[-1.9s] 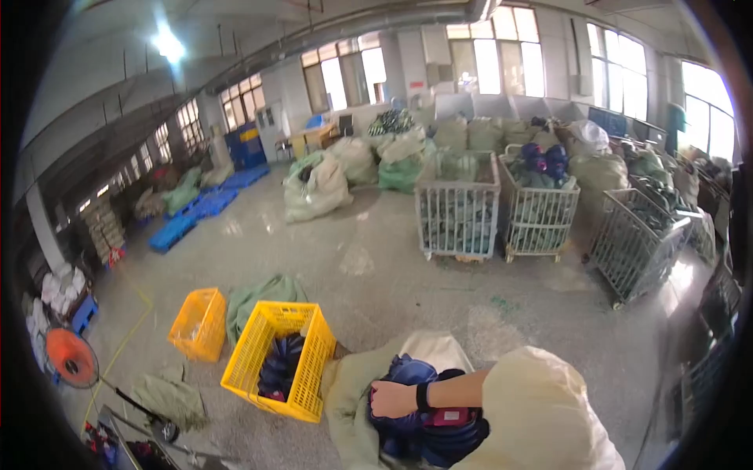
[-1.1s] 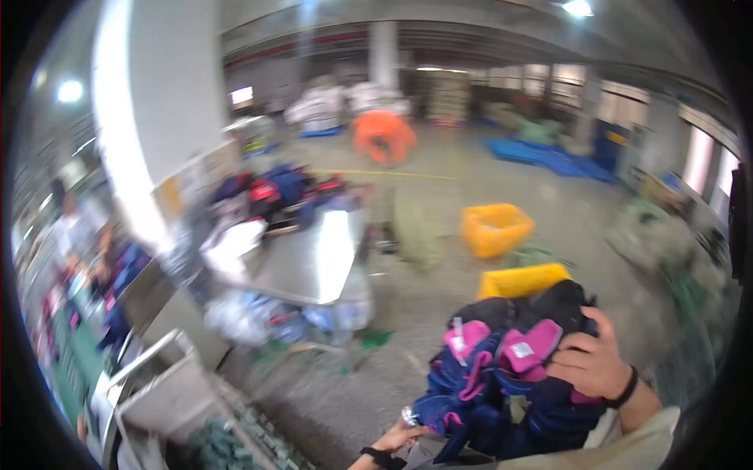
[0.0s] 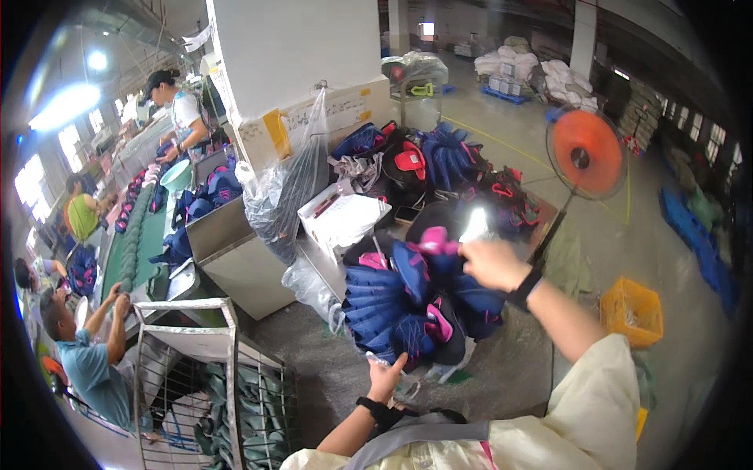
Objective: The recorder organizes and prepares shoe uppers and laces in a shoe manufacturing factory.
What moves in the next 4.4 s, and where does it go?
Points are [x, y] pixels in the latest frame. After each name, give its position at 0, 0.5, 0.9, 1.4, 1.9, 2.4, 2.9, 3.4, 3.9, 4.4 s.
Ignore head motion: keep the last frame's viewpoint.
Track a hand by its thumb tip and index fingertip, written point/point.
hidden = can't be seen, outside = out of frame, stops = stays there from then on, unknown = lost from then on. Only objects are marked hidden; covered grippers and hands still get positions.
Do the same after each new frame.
stack of navy and pink shoe uppers: [382, 305] [383, 270] [383, 270] [365, 309] [371, 305] [379, 283] [392, 271] [381, 270] [386, 297] [370, 291]
stack of navy and pink shoe uppers: [468, 294] [464, 267] [459, 263] [458, 266] [464, 266] [465, 254] [483, 246] [471, 253] [475, 256] [464, 253]
bunch of white tie strings: [379, 358] [345, 338] [435, 346] [350, 380] [401, 364] [382, 352] [426, 315] [423, 299] [420, 353] hidden
left hand: [401, 352]/[391, 348] [375, 337]/[354, 331] [449, 350]/[437, 337] [365, 378]/[361, 382] [413, 363]/[400, 364] [395, 353]/[368, 339] [432, 316]/[422, 308] [434, 306]/[404, 289] [430, 354]/[410, 355] [409, 352]/[402, 346]
right hand: [471, 272]/[469, 255] [483, 307]/[468, 292] [472, 304]/[461, 290] [467, 314]/[448, 294] [434, 295]/[441, 290] [479, 262]/[481, 263] [478, 342]/[469, 339] [467, 319]/[450, 307] [484, 311]/[467, 307] [412, 277]/[407, 258]

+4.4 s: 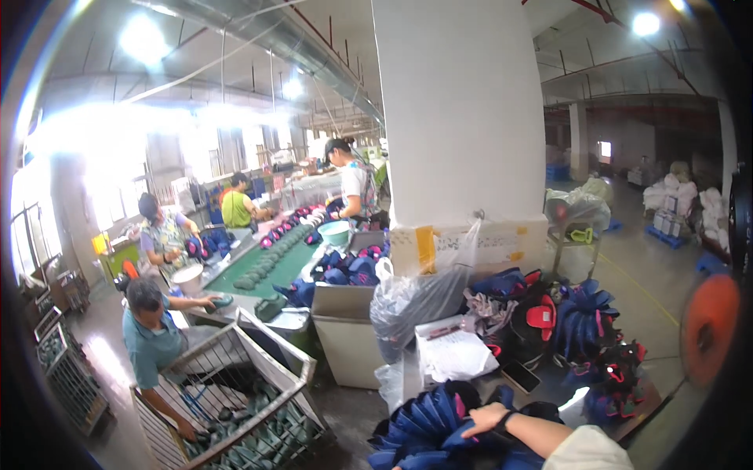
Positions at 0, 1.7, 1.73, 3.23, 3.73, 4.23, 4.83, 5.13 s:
stack of navy and pink shoe uppers: [421, 429] [434, 435] [434, 436] [436, 448] [449, 433] stops
stack of navy and pink shoe uppers: [527, 435] [539, 443] [539, 444] [549, 444] [548, 440] [551, 437] [552, 443] [546, 450]
bunch of white tie strings: hidden [453, 444] [453, 445] [469, 433] [474, 437] [481, 423] [485, 416] [467, 396]
long white tie string: hidden [482, 425] [482, 427] [486, 433] [485, 422] [494, 421] [544, 367] [571, 361]
left hand: outside [445, 444]/[460, 434] [445, 446]/[460, 436] [472, 441]/[468, 443] [478, 437]/[483, 435] [480, 430]/[480, 425] [481, 419]/[473, 421] [470, 409]/[464, 412]
right hand: [465, 436]/[475, 417] [491, 441]/[495, 429] [487, 442]/[490, 432] [476, 449]/[485, 440] [476, 440]/[487, 438] [484, 436]/[488, 438] [542, 387]/[547, 389] [554, 379]/[555, 384]

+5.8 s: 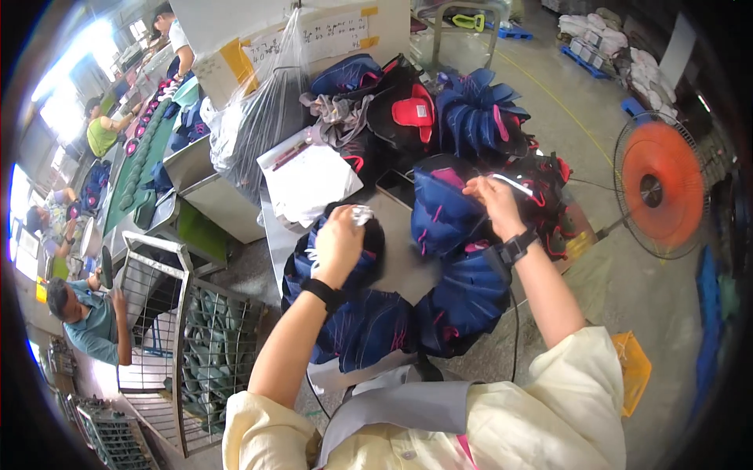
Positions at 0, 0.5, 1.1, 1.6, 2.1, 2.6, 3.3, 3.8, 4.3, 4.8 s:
stack of navy and pink shoe uppers: [335, 294] [335, 294] [335, 294] [335, 294] [320, 294] [310, 291] [313, 302] [303, 313] [181, 241] [137, 189]
stack of navy and pink shoe uppers: [462, 276] [466, 269] [461, 266] stops
bunch of white tie strings: [359, 216] [421, 250] [423, 246] [365, 354] [316, 345] [302, 348] [295, 352] [259, 336] [163, 338] [128, 274]
long white tie string: [508, 183] [494, 168] [483, 214] [438, 263] [386, 314] stops
left hand: [367, 227]/[363, 220] [473, 241]/[470, 219] [420, 266]/[420, 250] [378, 364]/[343, 337] [327, 359]/[308, 335] [315, 358]/[299, 337] [309, 365]/[300, 345] [268, 354]/[265, 334] [168, 332]/[158, 325] [137, 268]/[129, 255]
right hand: [481, 178]/[469, 187] [493, 208]/[490, 240] [523, 243]/[515, 239] [424, 337]/[416, 301] [405, 360]/[405, 348] [384, 330]/[381, 308] [319, 265]/[335, 256] [320, 281]/[333, 270] [173, 256]/[182, 228] [144, 180]/[147, 183]

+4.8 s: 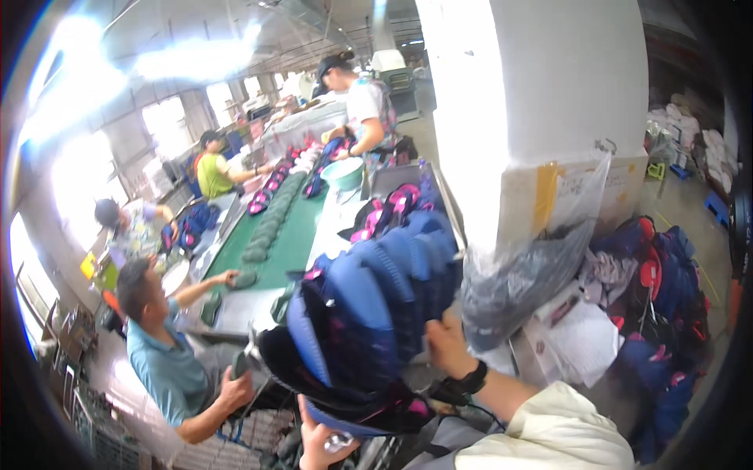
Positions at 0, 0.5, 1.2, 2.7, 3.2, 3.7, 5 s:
stack of navy and pink shoe uppers: [359, 311] [288, 211] [356, 192] [376, 214] stops
stack of navy and pink shoe uppers: [665, 394] [665, 394] [665, 394] [665, 394] [665, 394] [665, 394] outside
bunch of white tie strings: [338, 443] [336, 328] [340, 227] hidden hidden [647, 328] outside
long white tie string: [616, 446] [616, 446] [616, 446] [616, 446] [616, 446] [590, 452] hidden
left hand: [357, 436]/[345, 417] [302, 307]/[287, 295] [346, 236]/[336, 225] unknown
right hand: [424, 322]/[426, 326] [338, 214]/[331, 188] [370, 170]/[369, 168] [405, 385]/[393, 378] [563, 419]/[563, 412] [609, 451]/[609, 454] unknown

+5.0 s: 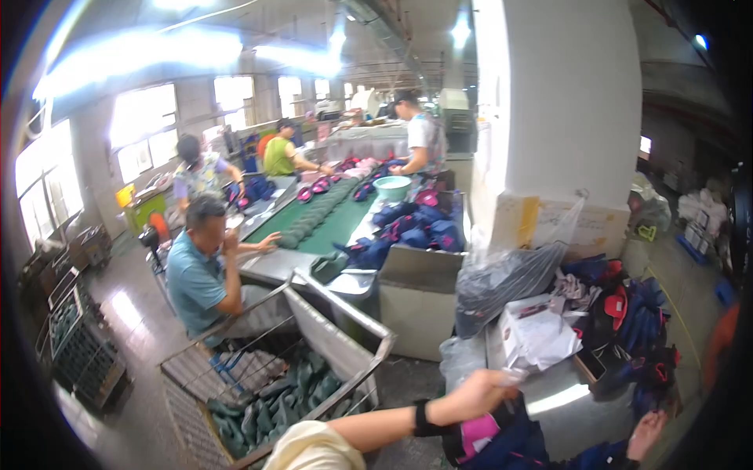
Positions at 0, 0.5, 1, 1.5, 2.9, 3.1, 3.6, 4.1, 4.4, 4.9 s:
stack of navy and pink shoe uppers: [529, 452] outside hidden hidden [75, 273] [88, 276] [103, 271] [112, 245] [126, 229] [154, 214]
bunch of white tie strings: [513, 377] outside hidden hidden [67, 327] [75, 315] hidden hidden hidden [147, 218]
long white tie string: hidden hidden outside [126, 439] [80, 265] hidden hidden hidden hidden [143, 204]
left hand: [501, 393]/[506, 397] outside unknown
right hand: [658, 412]/[656, 409] [390, 464]/outside outside [147, 446]/[154, 446] [104, 270]/[101, 274] [112, 283]/[110, 283] [123, 268]/[119, 268] [127, 244]/[124, 246] [134, 238]/[133, 240] [166, 220]/[164, 222]

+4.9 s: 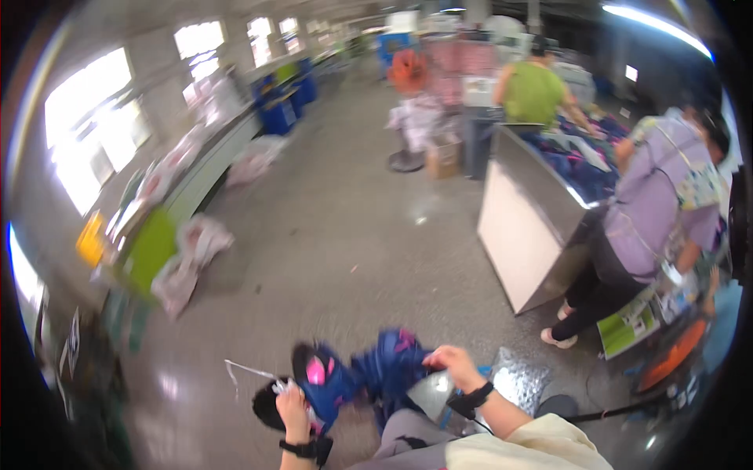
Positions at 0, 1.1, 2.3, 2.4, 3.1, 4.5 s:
stack of navy and pink shoe uppers: [353, 376] [479, 124] [595, 160] [595, 158] [587, 134] hidden
bunch of white tie strings: [280, 387] [423, 124] [570, 153] [570, 150] [557, 151] [352, 388]
long white tie string: [249, 370] [525, 145] [594, 188] [595, 187] [569, 131] [341, 397]
left hand: [296, 390]/[301, 396] [428, 129]/[429, 134] [570, 154]/[572, 159] [569, 151]/[572, 155] [554, 153]/[569, 151] [366, 369]/[361, 371]
right hand: [436, 358]/[433, 366] [525, 134]/[520, 144] [595, 188]/[596, 194] [596, 187]/[596, 193] [547, 121]/[548, 125] [347, 384]/[357, 383]

